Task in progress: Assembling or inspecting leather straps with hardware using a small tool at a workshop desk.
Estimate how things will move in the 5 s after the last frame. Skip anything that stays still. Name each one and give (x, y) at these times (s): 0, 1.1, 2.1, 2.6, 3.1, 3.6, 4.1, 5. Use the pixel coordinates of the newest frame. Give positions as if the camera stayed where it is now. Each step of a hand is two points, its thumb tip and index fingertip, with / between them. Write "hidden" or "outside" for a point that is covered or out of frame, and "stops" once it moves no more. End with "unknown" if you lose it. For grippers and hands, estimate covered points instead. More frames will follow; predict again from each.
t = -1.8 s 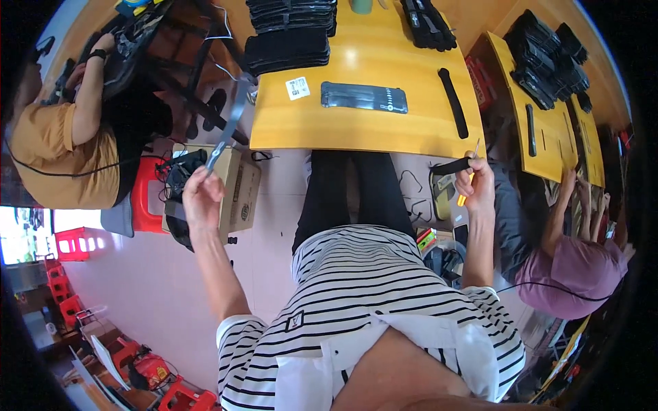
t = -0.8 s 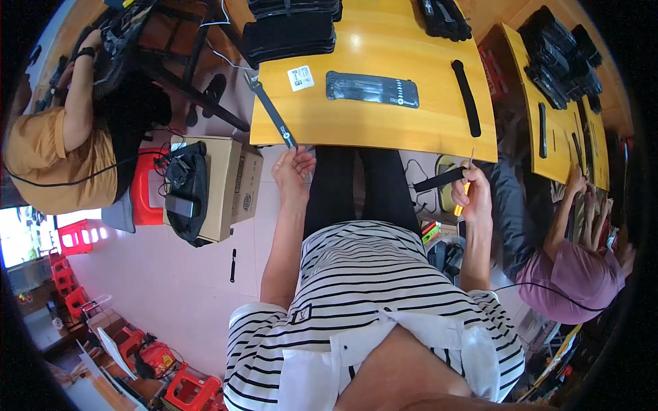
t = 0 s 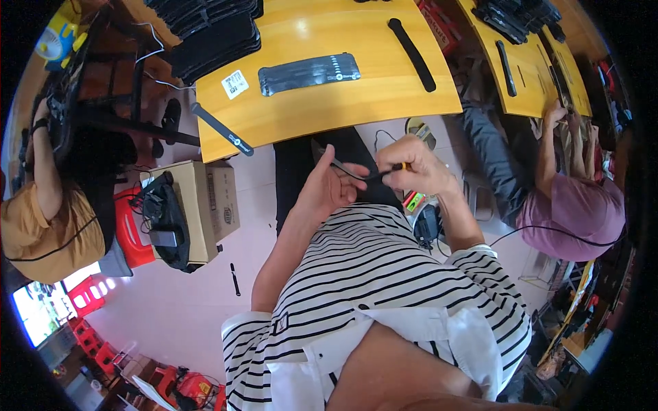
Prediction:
black strap with white logo: (222, 128) (222, 128) (222, 128) (222, 128) (222, 128) (222, 128) (222, 128) (246, 136)
black strap with white logo: (364, 178) (332, 136) (314, 90) (315, 89) (315, 89) (315, 89) (313, 88) hidden
yellow-handled awl: (405, 166) (410, 147) (376, 79) (376, 79) (376, 79) (373, 78) (371, 75) hidden
left hand: (330, 148)/(361, 174) (292, 135)/(297, 130) (272, 94)/(269, 93) (272, 93)/(266, 92) (272, 92)/(265, 91) (272, 92)/(264, 92) (264, 94)/(256, 92) (221, 121)/(217, 117)
right hand: (389, 179)/(399, 172) (390, 127)/(386, 129) (360, 81)/(365, 86) (359, 82)/(364, 86) (360, 80)/(365, 85) (359, 80)/(365, 85) (361, 80)/(366, 81) (319, 140)/(323, 125)

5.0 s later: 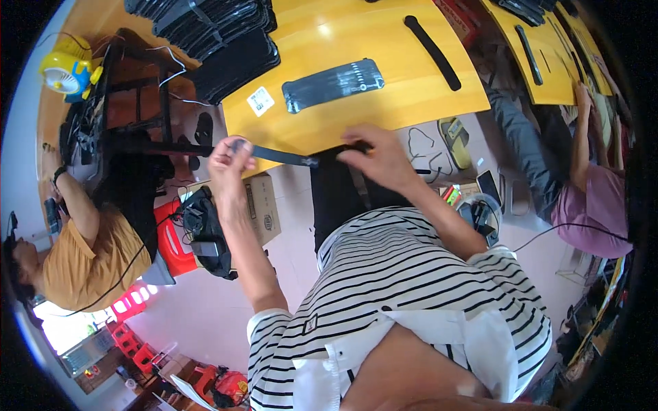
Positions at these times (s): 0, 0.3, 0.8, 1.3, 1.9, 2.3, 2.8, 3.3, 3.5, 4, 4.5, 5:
black strap with white logo: (276, 155) (306, 161) (336, 112) (336, 100) (338, 100) (337, 100) hidden hidden hidden hidden hidden hidden
sheet of overlapping black straps: (333, 84) (333, 84) (333, 84) (333, 84) (333, 84) (333, 84) (333, 84) (334, 86) (334, 86) (330, 87) (257, 124) (256, 120)
yellow-handled awl: hidden hidden (401, 104) (394, 84) (394, 83) (395, 82) (414, 75) (394, 55) (393, 54) (397, 52) (418, 60) (418, 60)
left hand: (249, 143)/(244, 140) (274, 154)/(270, 148) (286, 119)/(288, 117) (291, 109)/(289, 110) unknown
right hand: (346, 154)/(349, 138) (342, 170)/(340, 166) (381, 107)/(383, 106) (379, 88)/(385, 88) (380, 87)/(386, 88) (380, 87)/(387, 87) (405, 79)/(410, 76) (397, 67)/(398, 60) (396, 67)/(396, 59) (401, 66)/(400, 56) (387, 65)/(387, 52) (306, 79)/(297, 92)

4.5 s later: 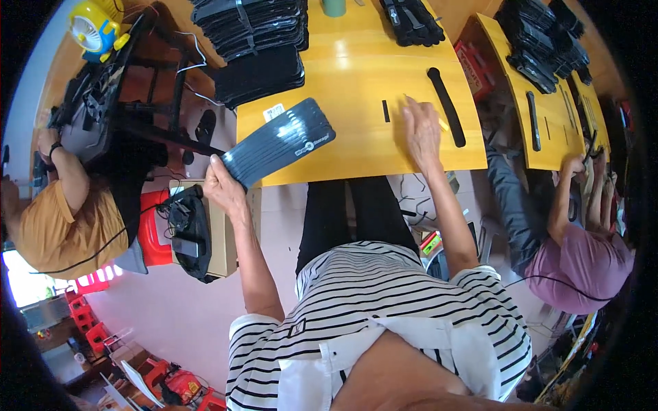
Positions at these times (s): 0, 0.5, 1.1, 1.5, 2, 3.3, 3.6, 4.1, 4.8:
sheet of overlapping black straps: (278, 142) (279, 137) (247, 69) (255, 70) stops
yellow-handled awl: (436, 119) (436, 119) (436, 119) (436, 119) (436, 119) (436, 119) (436, 119) (432, 114) (333, 210)
narrow stack of black straps: (448, 106) (448, 106) (448, 106) (448, 106) (448, 106) (376, 157) (317, 176) (295, 171) (242, 187)
left hand: (213, 156)/(228, 166) (230, 143)/(240, 150) (209, 75)/(210, 82) (217, 72)/(214, 78) (217, 71)/(213, 77) (372, 198)/(379, 182) (341, 193)/(353, 194) (316, 185)/(324, 178) (295, 194)/(285, 176)
right hand: (405, 113)/(408, 100) (332, 109)/(319, 119) (287, 45)/(298, 50) (292, 52)/(300, 46) (296, 45)/(299, 42) (415, 188)/(399, 193) (401, 159)/(402, 150) (427, 115)/(425, 112) (339, 213)/(321, 192)

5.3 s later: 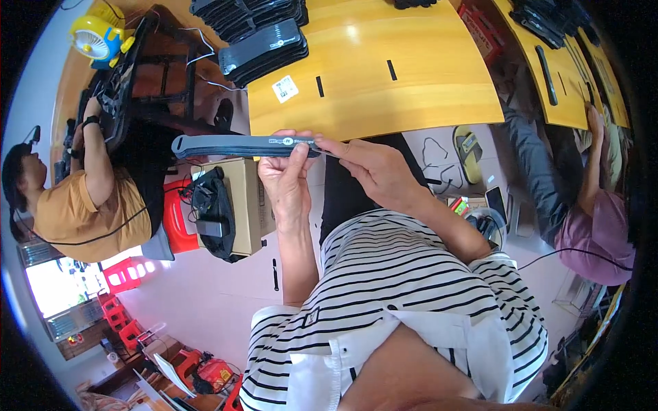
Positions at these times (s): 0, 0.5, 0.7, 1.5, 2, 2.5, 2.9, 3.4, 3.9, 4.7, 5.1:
yellow-handled awl: (336, 157) (341, 154) (343, 152) (352, 146) (356, 152) (360, 159) (368, 165) (392, 158) (413, 137) (411, 156) (406, 166)
narrow stack of black straps: (247, 146) (267, 186) (260, 173) (270, 123) (303, 122) (322, 128) (331, 127) (336, 128) (377, 141) (376, 181) (362, 163)
left hand: (304, 145)/(292, 131) (323, 143)/(305, 134) (323, 143)/(307, 135) (316, 135)/(315, 125) (319, 134)/(328, 129) (339, 155)/(348, 143) (346, 162)/(356, 141) (356, 157)/(362, 143) (386, 195)/(392, 172) (366, 137)/(393, 155) (370, 160)/(390, 170)
right hand: (349, 161)/(323, 139) (344, 158)/(330, 130) (347, 158)/(330, 131) (358, 148)/(336, 130) (361, 153)/(338, 134) (369, 160)/(348, 151) (375, 166)/(355, 158) (374, 164)/(365, 152) (392, 132)/(396, 132) (396, 157)/(396, 152) (390, 168)/(391, 166)

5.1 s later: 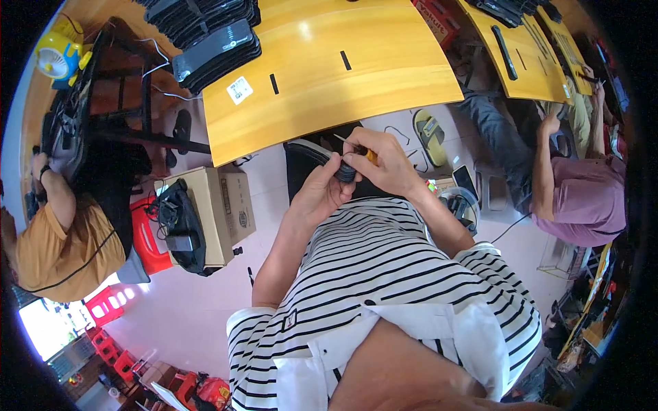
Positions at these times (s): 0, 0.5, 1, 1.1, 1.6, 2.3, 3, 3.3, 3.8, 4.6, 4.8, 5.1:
yellow-handled awl: (367, 154) (390, 168) (371, 90) (364, 77) outside (454, 55) (407, 106) (383, 84) (358, 50) (357, 50) stops
narrow stack of black straps: (321, 156) (343, 167) (342, 136) (340, 134) (271, 178) (228, 133) (225, 126) stops
black strap with white logo: hidden hidden (352, 123) (348, 107) outside (403, 67) (324, 118) (310, 94) (307, 66) stops
left hand: (330, 153)/(351, 160) (348, 167)/(361, 164) (343, 153)/(355, 154) (342, 151)/(352, 153) (279, 213)/(289, 208) (242, 150)/(227, 145) (284, 126)/(290, 118) (270, 103)/(272, 99) (266, 75)/(266, 79) (267, 77)/(264, 77) (266, 77)/(263, 77) (262, 80)/(258, 80)
right hand: (350, 159)/(352, 156) (366, 172)/(368, 170) (350, 98)/(357, 99) (349, 79)/(356, 80) outside (428, 48)/(430, 48) (382, 114)/(381, 109) (365, 88)/(366, 90) (348, 55)/(350, 58) stops

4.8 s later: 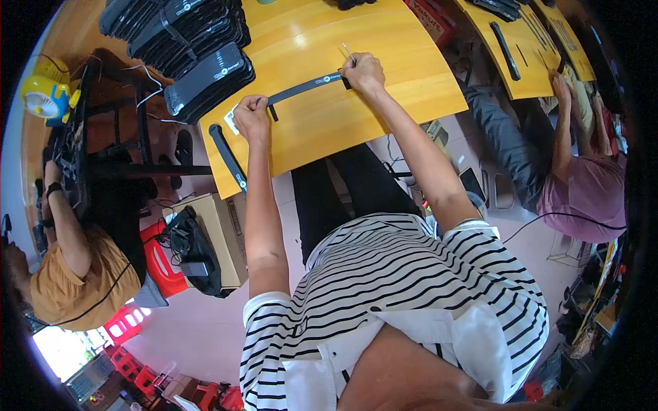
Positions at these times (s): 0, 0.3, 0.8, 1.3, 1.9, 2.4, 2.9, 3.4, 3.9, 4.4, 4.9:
yellow-handled awl: (353, 62) (351, 60) (401, 103) (379, 133) (339, 188) (319, 187) (319, 186) (331, 198) (341, 207) (350, 201) (340, 189)
narrow stack of black straps: (228, 158) (228, 158) (233, 164) (255, 184) (246, 184) (234, 186) (226, 188) (255, 238) (286, 247) (244, 216) (273, 171)
left hand: (264, 99)/(261, 99) (260, 102)/(256, 102) (222, 151)/(209, 157) (258, 172)/(257, 176) (259, 179)/(270, 170) (274, 180)/(261, 167) (280, 180)/(263, 168) (298, 185)/(276, 177) (309, 191)/(293, 180) (304, 184)/(290, 172) (284, 175)/(291, 164)
right hand: (346, 68)/(348, 69) (344, 69)/(347, 68) (383, 103)/(384, 108) (309, 194)/(309, 174) (324, 166)/(306, 166) (320, 188)/(299, 169) (321, 188)/(300, 167) (319, 190)/(299, 171) (324, 193)/(305, 173) (330, 186)/(311, 175) (338, 184)/(319, 168)

